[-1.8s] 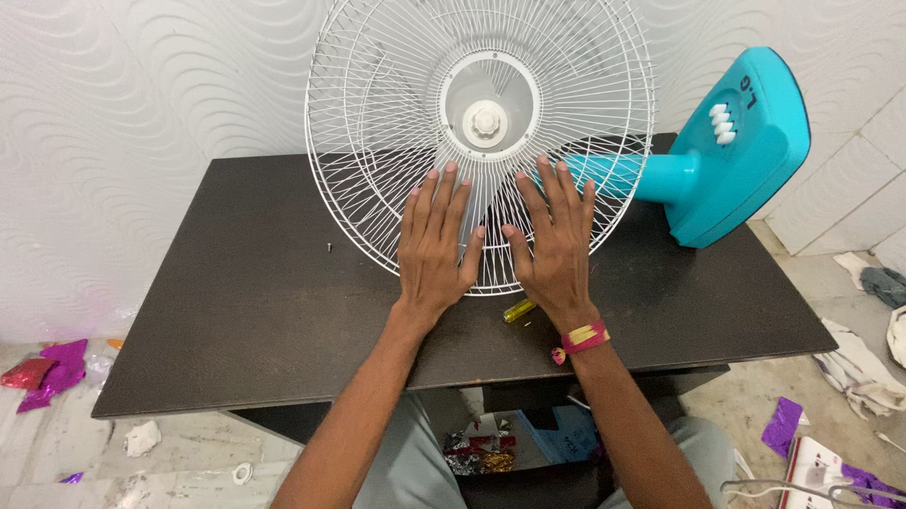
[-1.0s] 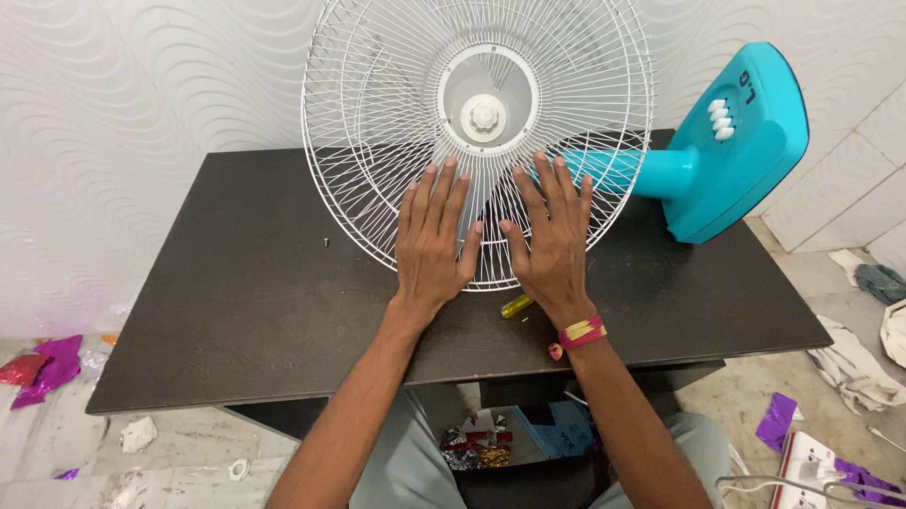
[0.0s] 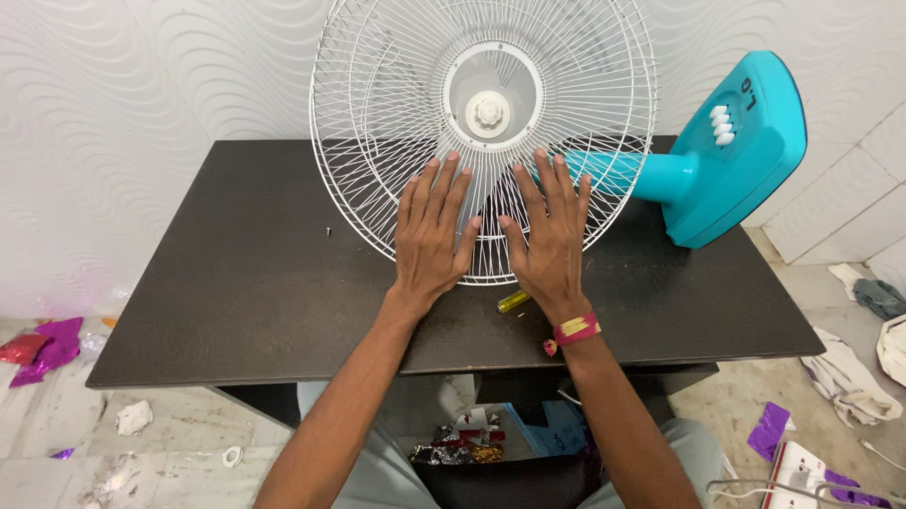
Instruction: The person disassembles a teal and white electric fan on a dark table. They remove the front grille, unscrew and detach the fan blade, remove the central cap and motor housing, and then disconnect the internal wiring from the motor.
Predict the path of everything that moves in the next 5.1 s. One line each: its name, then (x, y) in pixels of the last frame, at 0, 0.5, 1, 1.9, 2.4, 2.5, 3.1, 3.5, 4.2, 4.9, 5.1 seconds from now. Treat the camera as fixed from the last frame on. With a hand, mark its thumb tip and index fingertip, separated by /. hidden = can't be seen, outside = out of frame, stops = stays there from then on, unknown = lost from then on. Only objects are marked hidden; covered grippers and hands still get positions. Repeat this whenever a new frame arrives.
white wire front grille: (490, 99) (491, 95) (492, 97) (498, 99) (494, 99) (492, 94) (442, 67) (323, 87) (97, 218) (183, 224) (212, 217)
left hand: (477, 215)/(465, 170) (467, 212)/(454, 168) (437, 199)/(415, 163) (369, 174)/(318, 161) (373, 174)/(319, 154) (385, 177)/(313, 154) (316, 193)/(240, 158) (228, 207)/(198, 176) outside (29, 313)/(81, 264) (60, 307)/(89, 280)
right hand: (501, 215)/(515, 167) (501, 212)/(519, 164) (508, 209)/(526, 163) (575, 185)/(651, 177) (580, 189)/(647, 167) (583, 188)/(649, 159) (573, 187)/(658, 140) (497, 212)/(561, 168) (323, 323)/(320, 317) (329, 305)/(286, 309) (340, 299)/(296, 294)

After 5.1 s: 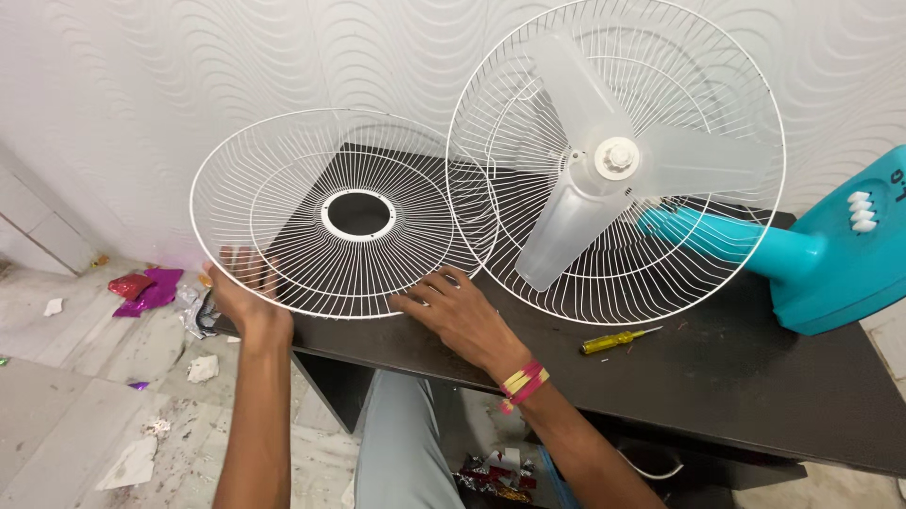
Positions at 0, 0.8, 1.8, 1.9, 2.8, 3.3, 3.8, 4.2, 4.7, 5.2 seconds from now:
white wire front grille: (353, 213) (368, 209) (368, 209) (368, 209) (368, 209) (368, 209) (374, 228) (378, 228) stops
teal fan body with rear grille: (664, 223) (664, 223) (670, 221) (672, 225) (677, 222) (683, 225) (677, 230) (673, 236) (669, 234) (734, 233)
translucent three-wing fan blade: (603, 181) (603, 181) (603, 181) (603, 181) (603, 181) (603, 181) (603, 181) (603, 181) (603, 181) (611, 200)
left hand: (205, 264)/(227, 246) (410, 275)/(397, 249) (514, 299)/(495, 257) (516, 285)/(483, 239) (540, 317)/(533, 297) (464, 304)/(447, 277) (444, 309)/(434, 311) (455, 308)/(434, 314) (538, 299)/(528, 257) (613, 272)/(567, 182)
right hand: (431, 310)/(396, 295) (528, 302)/(517, 261) (534, 276)/(533, 268) (533, 278)/(534, 271) (538, 281)/(536, 273) (532, 283)/(534, 274) (529, 291)/(532, 287) (521, 323)/(520, 323) (524, 345)/(525, 325) (631, 249)/(628, 241)

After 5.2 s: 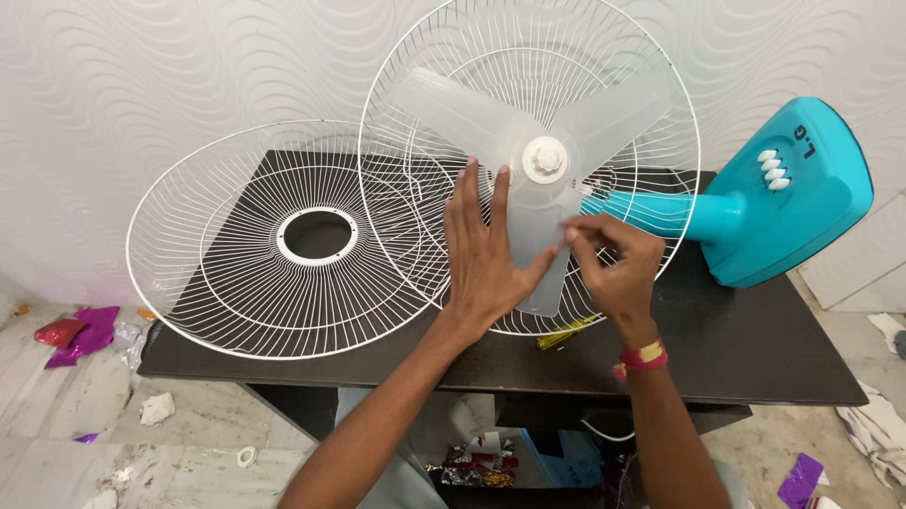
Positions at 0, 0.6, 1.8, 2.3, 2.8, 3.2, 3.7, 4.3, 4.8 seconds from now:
translucent three-wing fan blade: (538, 187) (525, 134) (527, 133) (536, 128) (521, 167) (521, 153) (521, 143) (523, 180) (520, 176)
left hand: (558, 252)/(499, 167) (532, 249)/(511, 179) (504, 241)/(517, 203) (511, 245)/(513, 207) (496, 235)/(512, 199) (560, 278)/(517, 236) (572, 276)/(568, 263) (495, 271)/(494, 258) (443, 239)/(412, 219)
right hand: (572, 227)/(568, 220) (528, 169)/(554, 143) (536, 173)/(548, 146) (534, 173)/(550, 159) (524, 145)/(550, 144) (547, 125)/(562, 136) (546, 125)/(560, 132) (542, 136)/(550, 146) (539, 140)/(551, 152)

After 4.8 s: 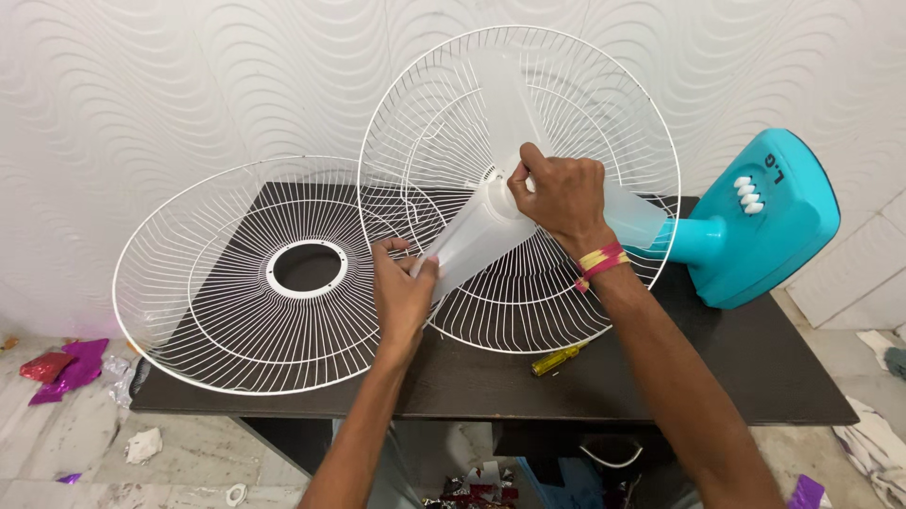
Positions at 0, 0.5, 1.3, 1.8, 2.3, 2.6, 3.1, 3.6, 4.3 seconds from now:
translucent three-wing fan blade: (500, 202) (499, 191) (502, 163) (502, 209) (493, 189) (494, 192) (495, 188) (504, 173) (497, 168)
left hand: (435, 261)/(405, 242) (448, 238)/(408, 213) (549, 296)/(496, 223) (492, 303)/(471, 199) (426, 218)/(408, 191) (442, 243)/(425, 176) (429, 221)/(417, 185) (425, 161)/(395, 152) (487, 216)/(452, 123)
right hand: (523, 165)/(535, 175) (514, 174)/(552, 180) (519, 163)/(549, 196) (516, 171)/(551, 192) stops

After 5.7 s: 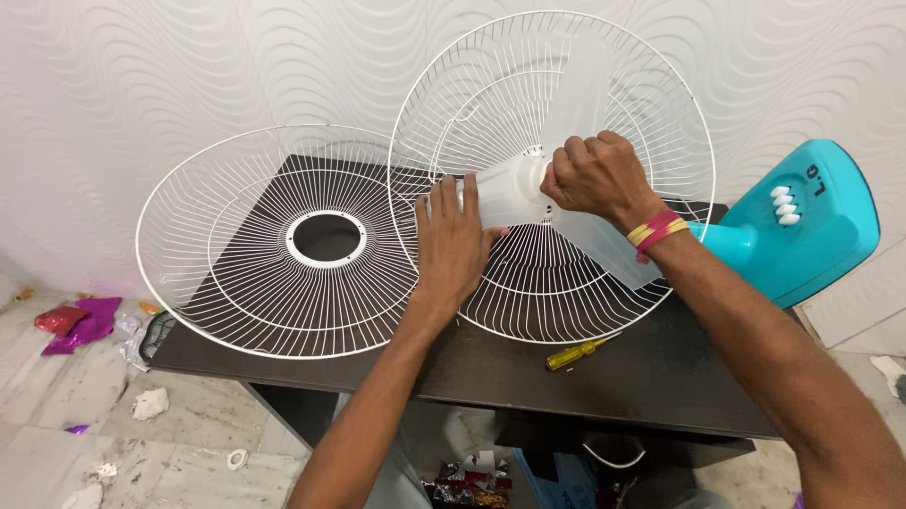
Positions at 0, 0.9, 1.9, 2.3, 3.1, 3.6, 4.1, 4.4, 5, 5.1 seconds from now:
translucent three-wing fan blade: (514, 188) (534, 197) (537, 199) (533, 164) (523, 196) (536, 201) stops
left hand: (511, 230)/(466, 175) (562, 290)/(497, 240) (526, 142)/(486, 92) (509, 158)/(475, 114) (510, 242)/(461, 206) (543, 292)/(506, 256) (541, 282)/(521, 266) (531, 275)/(522, 253) (511, 268)/(506, 252) (510, 268)/(508, 251)
right hand: (553, 164)/(583, 178) (553, 157)/(580, 172) (543, 162)/(576, 169) (548, 162)/(579, 173) (552, 162)/(580, 174) (559, 155)/(583, 177) (550, 151)/(582, 185) (547, 183)/(567, 149) (547, 181)/(570, 165) (545, 178)/(575, 169)

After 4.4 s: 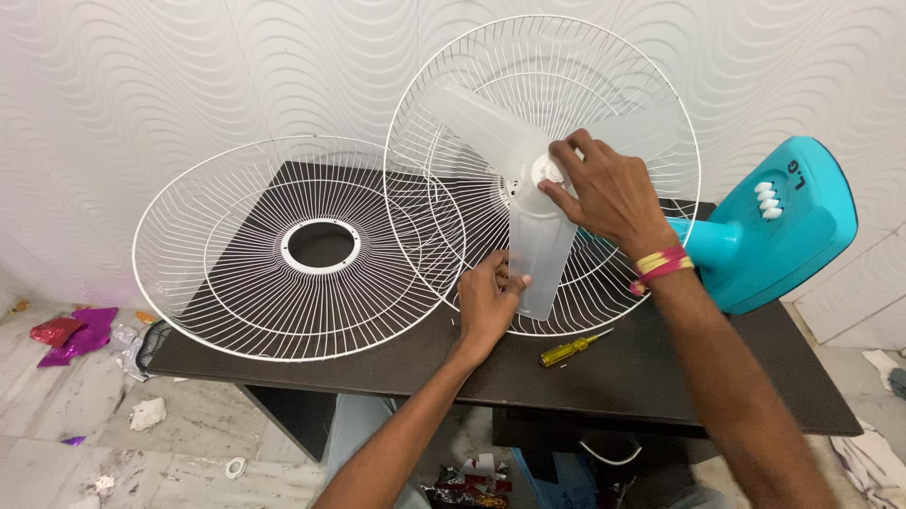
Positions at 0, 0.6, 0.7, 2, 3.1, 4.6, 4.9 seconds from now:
translucent three-wing fan blade: (531, 194) (529, 195) (528, 196) (528, 194) (532, 192) (539, 154) (541, 153)
left hand: (524, 275)/(515, 254) (505, 269)/(500, 253) (504, 269)/(501, 253) (508, 270)/(504, 251) (506, 275)/(491, 236) (551, 257)/(527, 179) (543, 260)/(528, 178)
right hand: (538, 184)/(557, 152) (538, 182)/(561, 167) (537, 180)/(565, 171) (535, 176)/(573, 174) (542, 186)/(557, 157) (534, 203)/(565, 159) (538, 206)/(573, 159)

